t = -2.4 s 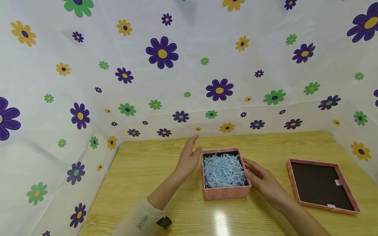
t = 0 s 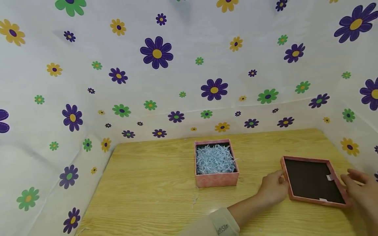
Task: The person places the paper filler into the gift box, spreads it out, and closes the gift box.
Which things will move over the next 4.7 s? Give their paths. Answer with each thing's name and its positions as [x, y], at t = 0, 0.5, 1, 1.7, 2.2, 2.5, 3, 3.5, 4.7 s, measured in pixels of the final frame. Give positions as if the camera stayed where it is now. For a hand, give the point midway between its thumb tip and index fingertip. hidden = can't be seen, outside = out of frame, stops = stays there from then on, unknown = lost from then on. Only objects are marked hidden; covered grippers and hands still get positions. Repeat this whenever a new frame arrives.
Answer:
pink gift box lid with bow: [314, 181] [309, 180] [295, 186] [250, 185] [225, 165] [221, 154] [218, 147] [215, 146] [215, 147]
left hand: [284, 174] [283, 177] [269, 184] [222, 178] [201, 162] [198, 155] [196, 150] [193, 147] [191, 146]

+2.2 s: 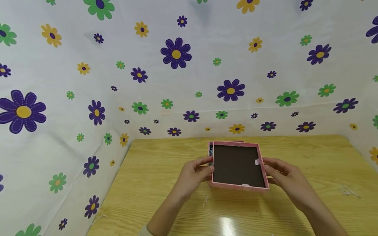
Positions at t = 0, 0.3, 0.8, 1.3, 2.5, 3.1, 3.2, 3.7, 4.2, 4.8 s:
pink gift box lid with bow: [239, 166] [235, 155] [232, 147] [229, 147] [229, 146] [231, 146] [231, 147] [227, 154] stops
left hand: [215, 162] [212, 154] [210, 149] [207, 146] [206, 145] [216, 157] [216, 160] [212, 167] [214, 166] [214, 163]
right hand: [261, 160] [257, 152] [254, 145] [252, 143] [253, 149] [249, 161] [249, 164] [245, 170] [246, 168] [245, 163]

